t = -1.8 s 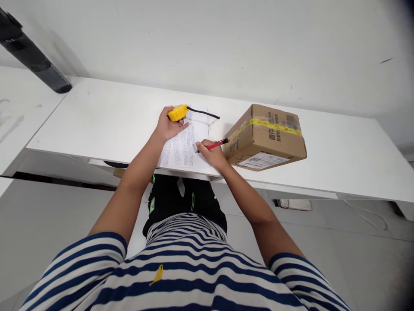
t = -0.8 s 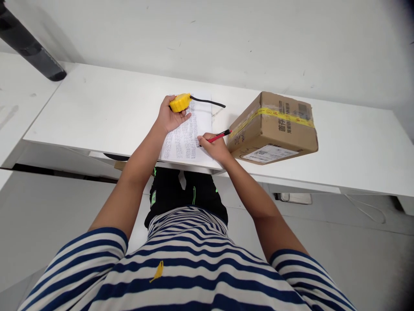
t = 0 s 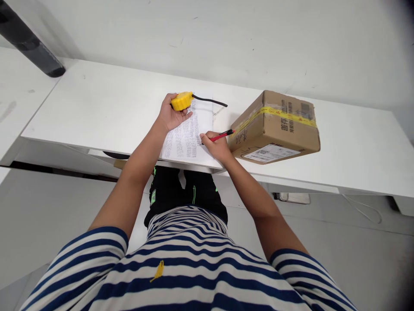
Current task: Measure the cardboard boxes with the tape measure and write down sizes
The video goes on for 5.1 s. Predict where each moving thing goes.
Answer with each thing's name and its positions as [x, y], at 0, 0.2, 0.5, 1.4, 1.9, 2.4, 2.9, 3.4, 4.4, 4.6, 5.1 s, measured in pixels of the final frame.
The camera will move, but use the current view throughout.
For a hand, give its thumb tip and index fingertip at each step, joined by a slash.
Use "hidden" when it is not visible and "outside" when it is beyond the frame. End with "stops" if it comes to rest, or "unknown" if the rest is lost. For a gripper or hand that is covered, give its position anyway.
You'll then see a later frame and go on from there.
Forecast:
yellow tape measure: [182, 101] [182, 101] [182, 102] [178, 98] [213, 138] [311, 176] [354, 107] [392, 128] [288, 140] [294, 138] [359, 181]
red and black pen: [218, 136] [218, 137] [219, 137] [203, 141] [199, 137] [195, 132] stops
cardboard box with yellow tape: [276, 128] [276, 128] [276, 128] [276, 128] [276, 128] [276, 128] [276, 128] [276, 128] [276, 128] [276, 128] [293, 125]
left hand: [177, 92]/[185, 93] [177, 92]/[184, 94] [177, 91]/[183, 95] [173, 87]/[176, 90] [218, 125]/[210, 114] [322, 155]/[278, 147] [269, 97]/[247, 106] [281, 66]/[265, 77] [293, 85]/[278, 91] [307, 76]/[290, 86] [290, 144]/[299, 111]
right hand: [199, 134]/[210, 144] [199, 134]/[209, 144] [200, 133]/[211, 144] [203, 132]/[198, 131] [199, 152]/[206, 138] [277, 184]/[327, 163] [379, 98]/[344, 112] [413, 137]/[374, 132] [287, 135]/[292, 148] [288, 138]/[298, 143] [337, 170]/[343, 172]

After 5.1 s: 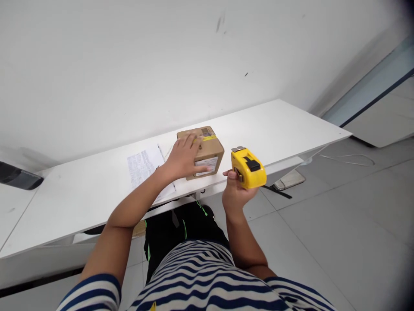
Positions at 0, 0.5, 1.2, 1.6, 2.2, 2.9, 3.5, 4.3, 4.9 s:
yellow tape measure: [248, 168] [230, 145] [181, 138] [183, 141] [203, 137] [238, 142] [233, 140] [183, 140] [125, 158]
cardboard box with yellow tape: [203, 150] [191, 156] [198, 161] stops
left hand: [207, 163]/[202, 141] [189, 177]/[173, 161] [185, 154]/[171, 145] [183, 154]/[180, 149] [183, 153]/[183, 146] [182, 152]/[184, 145] [182, 152]/[185, 146] [182, 153]/[167, 143] [108, 159]/[124, 155]
right hand: [228, 170]/[245, 165] [233, 143]/[229, 143] [171, 139]/[185, 135] [173, 144]/[186, 139] [192, 143]/[202, 138] [231, 145]/[241, 141] [223, 143]/[235, 138] [175, 144]/[188, 137] [135, 173]/[120, 149]

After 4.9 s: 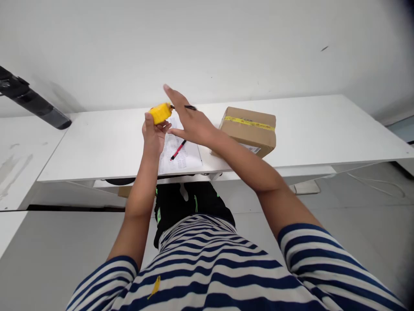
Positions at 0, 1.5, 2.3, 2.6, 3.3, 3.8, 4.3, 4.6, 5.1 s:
yellow tape measure: [160, 113] [166, 123] [166, 123] [166, 123] [166, 124] [166, 124] [160, 112] [200, 117] [315, 144]
red and black pen: [178, 150] [205, 150] [205, 151] [205, 150] [204, 150] [203, 150] [191, 157] [184, 148] [184, 148]
left hand: [146, 108]/[158, 110] [156, 112]/[169, 118] [155, 111]/[169, 119] [157, 112]/[169, 119] [156, 112]/[168, 119] [158, 112]/[168, 120] [154, 102]/[156, 112] [193, 98]/[197, 114] [259, 111]/[234, 119]
right hand: [172, 131]/[162, 99] [189, 150]/[197, 158] [190, 150]/[200, 157] [190, 150]/[200, 157] [192, 150]/[202, 157] [193, 150]/[204, 155] [191, 151]/[186, 149] [206, 146]/[216, 135] [282, 154]/[320, 133]

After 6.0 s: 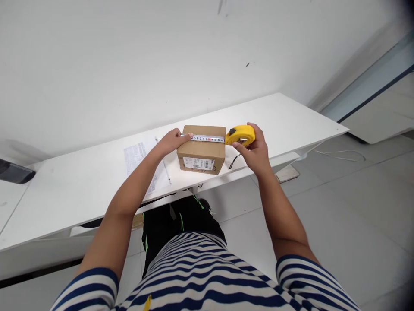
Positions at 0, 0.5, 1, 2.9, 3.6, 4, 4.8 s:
yellow tape measure: [241, 135] [235, 184] [205, 161] [233, 166] [214, 159] [236, 146] [230, 130]
left hand: [195, 135]/[177, 139] [207, 112]/[194, 117] [213, 121]/[204, 123] [187, 170]/[170, 152] [199, 156]/[194, 164] [179, 133]/[171, 144] [183, 134]/[174, 145]
right hand: [232, 146]/[245, 125] [214, 182]/[252, 168] [189, 165]/[208, 148] [227, 164]/[240, 164] [208, 177]/[218, 150] [229, 159]/[247, 139] [224, 136]/[236, 121]

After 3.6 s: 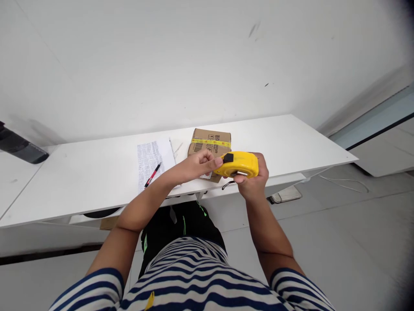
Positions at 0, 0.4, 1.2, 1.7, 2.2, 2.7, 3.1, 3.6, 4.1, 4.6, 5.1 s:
yellow tape measure: [238, 164] [260, 155] [250, 140] [224, 175] [134, 178] [155, 151] [162, 155] stops
red and black pen: [153, 175] [153, 175] [153, 175] [153, 175] [157, 184] [161, 191] [184, 176] stops
left hand: [227, 159]/[214, 167] [205, 136]/[194, 145] [202, 138]/[192, 147] [191, 167]/[181, 178] [127, 173]/[140, 175] [160, 148]/[153, 147] [172, 161]/[160, 149] stops
right hand: [230, 181]/[239, 157] [252, 166]/[269, 150] [244, 145]/[255, 132] [217, 185]/[231, 165] [153, 178]/[147, 167] [163, 184]/[160, 179] [168, 173]/[172, 181] [166, 178]/[175, 185] [167, 177]/[173, 184] [167, 177]/[176, 185] [168, 177]/[177, 184]

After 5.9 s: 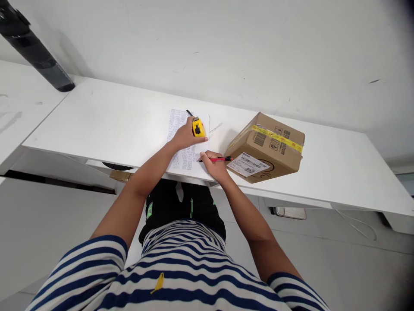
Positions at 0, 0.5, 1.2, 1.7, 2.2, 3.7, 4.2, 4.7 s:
yellow tape measure: [198, 128] [198, 128] [211, 145] [281, 196] outside [345, 148] [332, 138] [337, 137]
red and black pen: [217, 159] [216, 158] [214, 151] [210, 141] stops
left hand: [207, 140]/[197, 120] [207, 140]/[197, 120] [213, 176]/[204, 124] [293, 182]/[261, 180] [273, 104]/[242, 118] [268, 123]/[254, 103] [266, 120]/[257, 110] [263, 119]/[257, 109]
right hand: [198, 152]/[203, 164] [198, 152]/[201, 164] [199, 172]/[253, 147] [264, 195]/[271, 168] outside/[373, 164] [352, 156]/[328, 159] [326, 148]/[328, 138] [318, 132]/[356, 125]

